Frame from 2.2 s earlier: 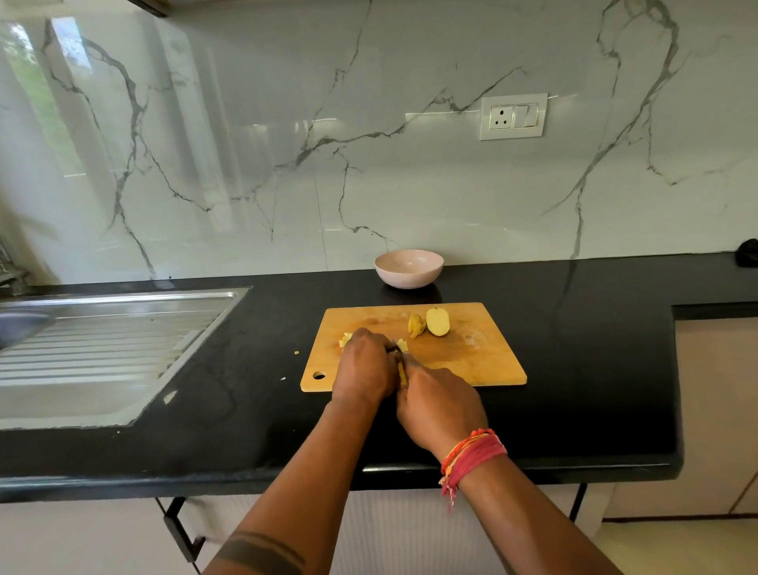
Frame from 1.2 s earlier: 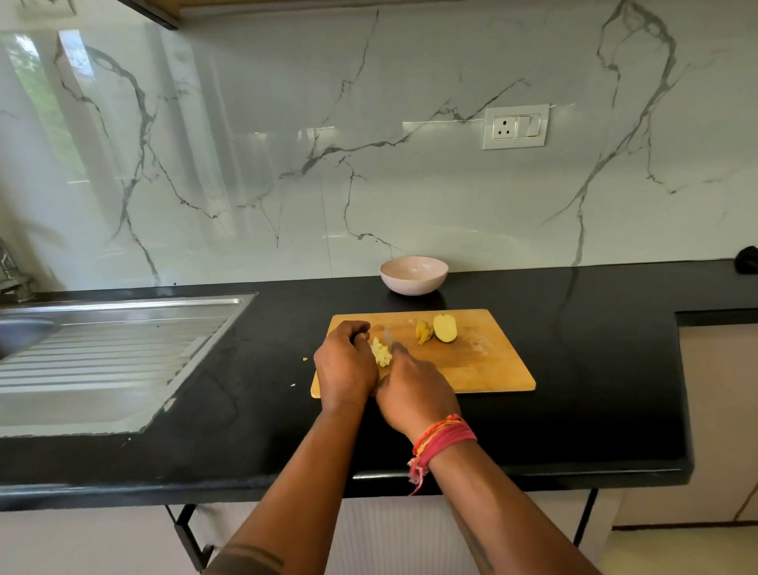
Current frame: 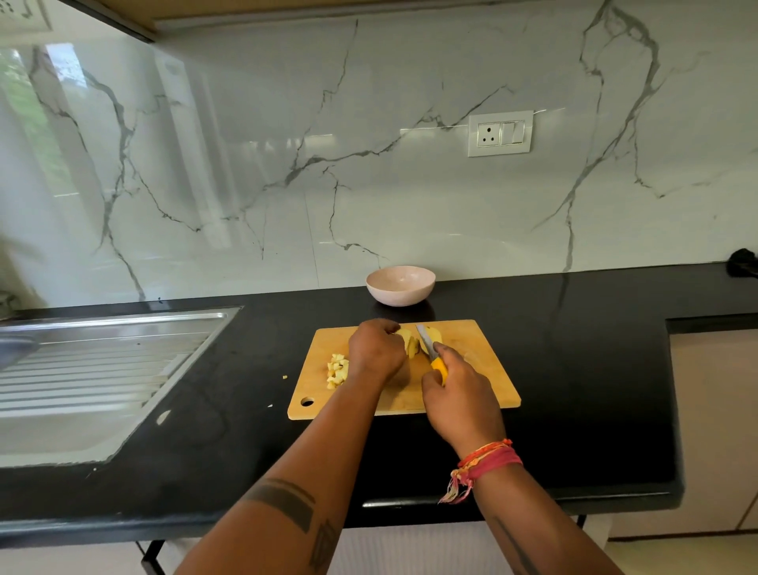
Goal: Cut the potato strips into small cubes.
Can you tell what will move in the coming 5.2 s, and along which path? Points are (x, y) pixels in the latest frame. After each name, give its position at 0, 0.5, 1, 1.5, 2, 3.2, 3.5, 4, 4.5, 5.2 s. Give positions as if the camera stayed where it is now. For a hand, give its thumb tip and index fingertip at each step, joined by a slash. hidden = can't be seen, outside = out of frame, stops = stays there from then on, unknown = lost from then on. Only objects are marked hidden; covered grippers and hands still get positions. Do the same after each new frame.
yellow-handled knife: (431, 352) (419, 372) (412, 382) (405, 389) (411, 387) (437, 378) (422, 387) (413, 382) (419, 396) (405, 385)
potato slice: (404, 338) (405, 370) (403, 378) (402, 376) (400, 379) (407, 373) (405, 376) (402, 376) (406, 377) (395, 368)
left hand: (394, 344)/(398, 329) (387, 368)/(382, 366) (396, 374)/(398, 375) (389, 374)/(395, 377) (391, 372)/(394, 364) (411, 373)/(394, 362) (400, 375)/(399, 357) (395, 369)/(400, 359) (397, 370)/(399, 357) (390, 368)/(393, 366)
right hand: (433, 366)/(434, 337) (420, 389)/(418, 356) (412, 403)/(410, 363) (407, 407)/(406, 373) (411, 413)/(412, 368) (438, 393)/(435, 358) (427, 406)/(420, 366) (416, 403)/(412, 363) (422, 429)/(421, 380) (408, 410)/(405, 373)

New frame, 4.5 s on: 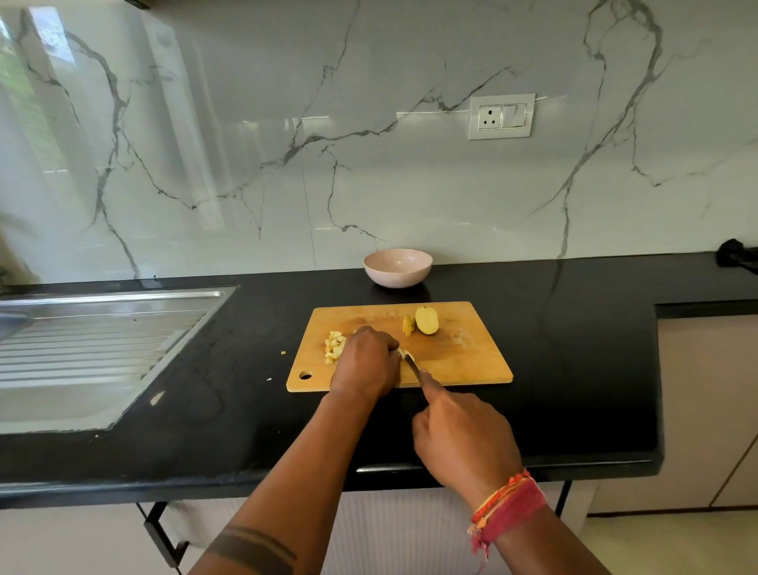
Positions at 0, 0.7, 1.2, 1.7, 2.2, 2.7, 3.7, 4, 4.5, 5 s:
yellow-handled knife: (416, 370) (402, 360) (397, 358) (406, 370) (378, 344) (423, 317) (420, 334) (415, 346) (414, 350) (403, 352)
potato slice: (403, 353) (393, 345) (390, 345) (390, 344) (368, 343) hidden hidden hidden hidden hidden
potato slice: (406, 326) (406, 326) (406, 326) (406, 326) (406, 326) (405, 322) (400, 346) stops
left hand: (394, 346)/(396, 335) (387, 345)/(390, 343) (381, 348)/(388, 341) (381, 341)/(382, 339) (341, 328)/(354, 317) (389, 311)/(396, 297) (391, 332)/(391, 329) (390, 343)/(389, 341) (399, 344)/(394, 330) (393, 341)/(394, 331)
right hand: (419, 400)/(418, 355) (405, 383)/(402, 348) (400, 377)/(394, 341) (414, 394)/(407, 351) (370, 372)/(379, 341) (424, 330)/(424, 303) (419, 354)/(418, 318) (417, 367)/(414, 330) (418, 368)/(412, 334) (404, 372)/(406, 332)

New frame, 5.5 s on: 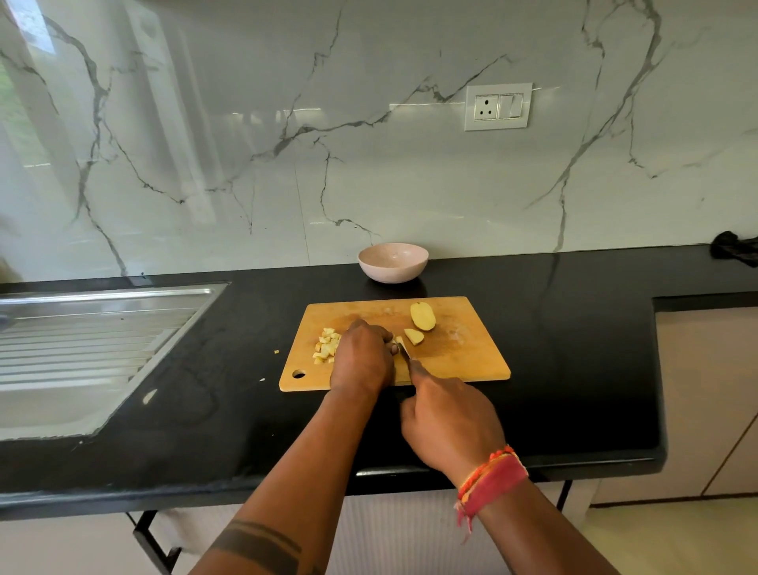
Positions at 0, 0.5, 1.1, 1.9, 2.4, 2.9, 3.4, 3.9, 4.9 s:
yellow-handled knife: (407, 360) (400, 352) (412, 364) (420, 349) (423, 353) (417, 356) (417, 358) (417, 357) (410, 364)
left hand: (389, 340)/(387, 329) (383, 342)/(386, 337) (379, 339)/(381, 329) (400, 348)/(390, 323) (389, 350)/(391, 336) (403, 349)/(394, 326) (395, 349)/(386, 325) (392, 343)/(388, 329) (389, 340)/(388, 329)
right hand: (409, 385)/(408, 344) (402, 374)/(399, 334) (418, 385)/(411, 344) (424, 367)/(420, 331) (422, 367)/(420, 333) (417, 369)/(416, 338) (419, 368)/(417, 339) (417, 370)/(414, 337) (415, 391)/(411, 347)

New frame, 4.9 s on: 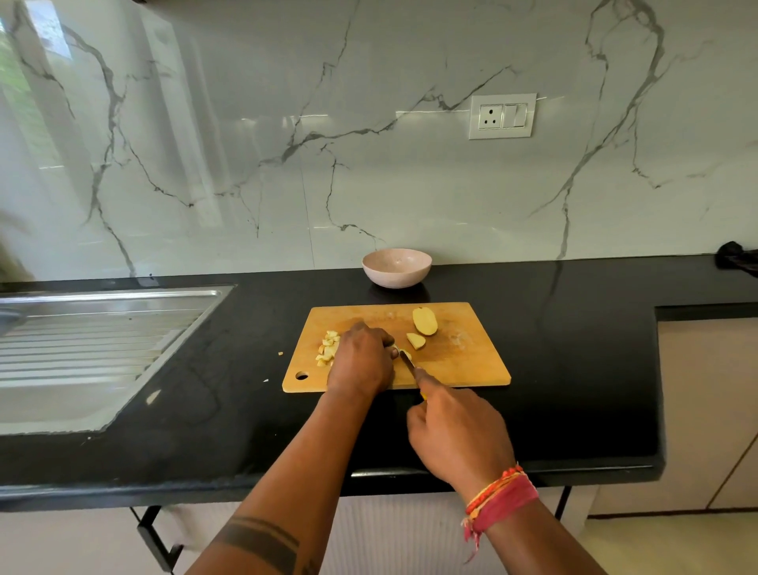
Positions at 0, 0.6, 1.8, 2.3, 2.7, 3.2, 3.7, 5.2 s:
yellow-handled knife: (411, 368) (394, 361) (401, 370) (408, 353) (388, 341) (372, 346) (432, 334) (426, 342)
potato slice: (402, 353) (393, 349) (399, 354) (393, 353) (376, 344) (367, 347) hidden hidden
left hand: (391, 344)/(390, 333) (379, 342)/(384, 337) (378, 341)/(376, 337) (370, 329)/(375, 322) (359, 327)/(367, 319) (351, 325)/(361, 316) (422, 338)/(412, 326) (406, 333)/(403, 330)
right hand: (416, 395)/(413, 351) (393, 370)/(391, 343) (405, 390)/(401, 348) (398, 379)/(403, 337) (388, 370)/(394, 326) (373, 366)/(369, 329) (430, 347)/(431, 319) (424, 364)/(427, 328)

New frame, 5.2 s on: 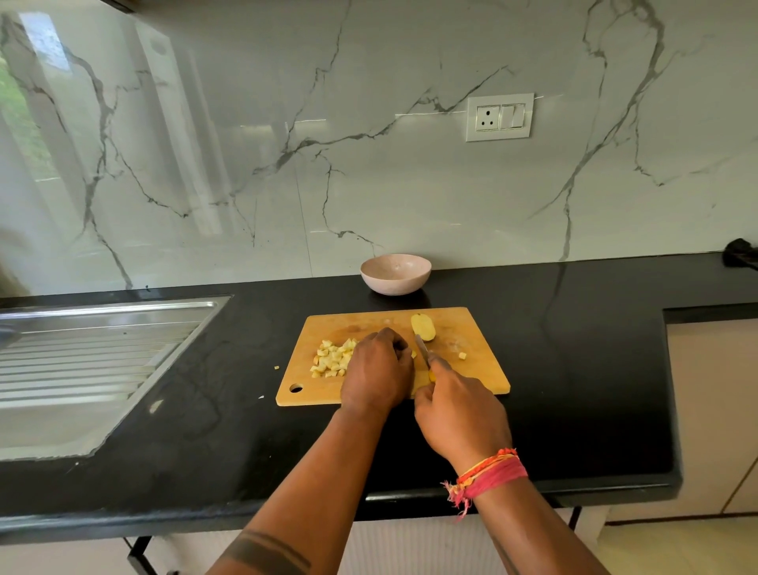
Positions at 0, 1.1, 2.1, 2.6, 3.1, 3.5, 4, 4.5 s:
yellow-handled knife: (426, 354) (426, 370) (423, 376) (415, 368) (426, 376) (426, 378) (442, 375) (446, 366)
left hand: (405, 345)/(403, 341) (410, 354)/(405, 339) (404, 354)/(400, 344) (401, 355)/(401, 352) (399, 352)/(400, 344) (405, 356)/(418, 343) (404, 349)/(407, 338) (409, 357)/(417, 335)
right hand: (424, 378)/(427, 340) (426, 387)/(426, 347) (428, 404)/(426, 357) (418, 390)/(412, 351) (431, 399)/(425, 356) (429, 397)/(425, 357) (444, 391)/(440, 356) (447, 379)/(446, 349)

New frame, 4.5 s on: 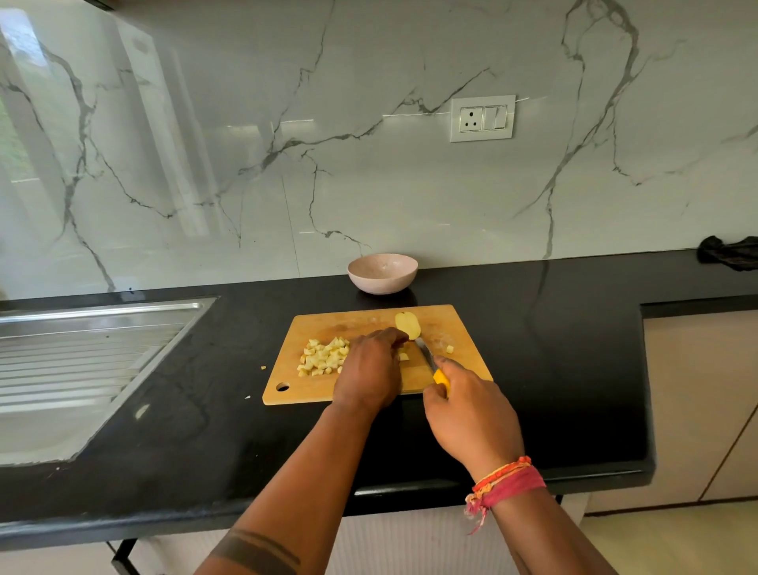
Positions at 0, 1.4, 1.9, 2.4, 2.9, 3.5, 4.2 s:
yellow-handled knife: (431, 362) (413, 374) (396, 364) (408, 371) (395, 364) (422, 365) (397, 354)
small potato wedge: (403, 354) (394, 356) (388, 354) (394, 356) (397, 356) (398, 356) (379, 341)
left hand: (395, 354)/(403, 333) (391, 352)/(392, 338) (383, 350)/(387, 343) (384, 349)/(384, 342) (378, 351)/(383, 351) (378, 344)/(383, 338) (370, 329)/(374, 321)
right hand: (432, 375)/(431, 345) (415, 396)/(414, 354) (396, 379)/(394, 345) (410, 393)/(409, 350) (394, 381)/(390, 347) (422, 385)/(422, 345) (400, 368)/(398, 336)

